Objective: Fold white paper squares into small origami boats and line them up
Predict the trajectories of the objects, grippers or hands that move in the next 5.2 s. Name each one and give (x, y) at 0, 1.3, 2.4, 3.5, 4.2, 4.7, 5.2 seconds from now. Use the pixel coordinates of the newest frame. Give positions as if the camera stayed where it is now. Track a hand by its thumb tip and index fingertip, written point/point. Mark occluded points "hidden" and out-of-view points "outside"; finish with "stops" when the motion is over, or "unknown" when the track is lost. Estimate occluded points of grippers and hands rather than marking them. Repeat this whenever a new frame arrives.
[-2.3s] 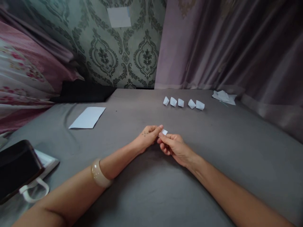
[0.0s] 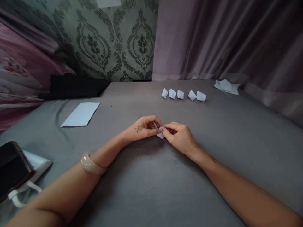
white origami paper boat: (161, 132) (160, 128) (160, 127) (162, 123) (162, 125) (159, 126) (158, 124)
left hand: (163, 131)/(161, 129) (155, 127)/(156, 127) (158, 130)/(159, 130) (159, 124)/(156, 122) (159, 123)/(155, 123) (161, 125)/(158, 112) (154, 115)/(158, 117)
right hand: (164, 129)/(161, 130) (167, 132)/(165, 132) (170, 129)/(165, 132) (163, 125)/(164, 127) (163, 127)/(166, 130) (161, 132)/(160, 133) (158, 132)/(157, 135)

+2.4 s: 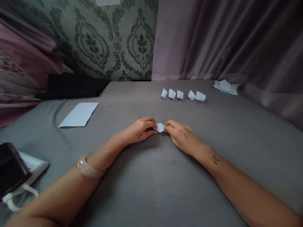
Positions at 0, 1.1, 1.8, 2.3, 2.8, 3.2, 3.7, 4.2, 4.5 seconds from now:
left hand: (157, 131)/(158, 130) (158, 125)/(156, 123) (158, 124)/(155, 123) (160, 126)/(158, 113) (154, 116)/(158, 118) (152, 116)/(151, 120) (154, 114)/(155, 121) (158, 120)/(155, 127) (158, 120)/(155, 127)
right hand: (170, 130)/(165, 132) (163, 126)/(164, 127) (163, 128)/(166, 131) (161, 133)/(160, 134) (158, 133)/(157, 136) (152, 135)/(154, 140) (153, 136)/(155, 140) (153, 133)/(154, 137) (151, 132)/(152, 138)

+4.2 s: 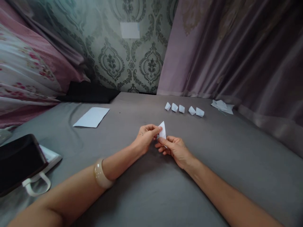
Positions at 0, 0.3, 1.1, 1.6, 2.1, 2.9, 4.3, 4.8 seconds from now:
white origami paper boat: (162, 131) (162, 131) (165, 128) (161, 130) (164, 132) (164, 136) (165, 142) (164, 142)
left hand: (163, 127)/(160, 133) (163, 127)/(160, 133) (167, 131)/(161, 133) (162, 124)/(158, 131) (162, 123)/(160, 125) (165, 130)/(165, 129) (166, 138)/(166, 140) (165, 137)/(164, 140)
right hand: (158, 138)/(158, 142) (157, 137)/(156, 143) (161, 137)/(159, 141) (158, 137)/(154, 141) (162, 141)/(160, 149) (163, 138)/(161, 142) (166, 134)/(163, 135) (167, 133)/(164, 133)

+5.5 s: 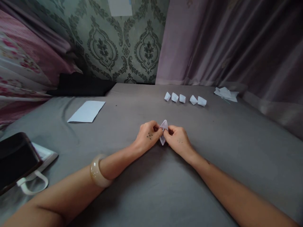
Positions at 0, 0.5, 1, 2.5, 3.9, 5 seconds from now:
white origami paper boat: (164, 132) (161, 135) (161, 134) (161, 126) (161, 133) (157, 129)
left hand: (161, 129)/(160, 132) (158, 134)/(158, 137) (159, 135)/(157, 138) (157, 124)/(157, 118) (156, 133)/(158, 133) (151, 125)/(152, 129)
right hand: (164, 130)/(164, 136) (163, 135)/(163, 138) (161, 135)/(163, 137) (164, 131)/(163, 133) (167, 134)/(166, 133) (162, 137)/(158, 139)

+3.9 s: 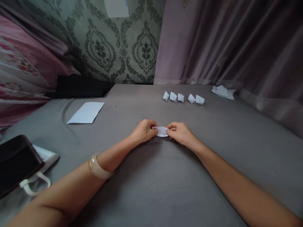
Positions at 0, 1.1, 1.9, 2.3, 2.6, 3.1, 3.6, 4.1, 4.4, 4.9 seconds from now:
white origami paper boat: (161, 131) (157, 128) (157, 102) (158, 96) stops
left hand: (156, 132)/(158, 132) (151, 124)/(152, 127) (145, 107)/(146, 113) (147, 111)/(147, 113) (146, 112)/(148, 113) (146, 112)/(148, 113) (146, 113)/(148, 114) (146, 113)/(148, 114) (146, 113)/(146, 117) (148, 123)/(148, 125)
right hand: (167, 132)/(165, 132) (161, 135)/(158, 137) (157, 106)/(156, 110) (158, 100)/(157, 100) (156, 98)/(157, 99) (155, 101)/(156, 99) (156, 101)/(154, 100) (156, 99)/(155, 99) (151, 120)/(153, 120) (162, 145)/(157, 139)

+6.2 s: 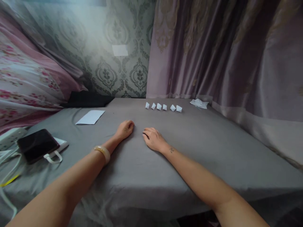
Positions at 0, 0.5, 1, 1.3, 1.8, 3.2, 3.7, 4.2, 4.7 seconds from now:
white paper sheet: (91, 117) (91, 117) (91, 117) (92, 114) (92, 114) (134, 108) (142, 125) (144, 125) (145, 124)
left hand: (132, 125)/(134, 126) (127, 120)/(127, 120) (103, 116)/(92, 114) (100, 116)/(90, 113) (99, 115)/(90, 113) (127, 107)/(128, 107) (137, 123)/(137, 122) (135, 121)/(138, 123) (137, 128)/(141, 129)
right hand: (143, 135)/(141, 134) (143, 134)/(140, 132) (143, 135)/(141, 132) (143, 136)/(142, 132) (143, 135)/(142, 131) (151, 125)/(152, 117) (152, 131)/(144, 122) (154, 130)/(145, 127) (155, 132)/(146, 129)

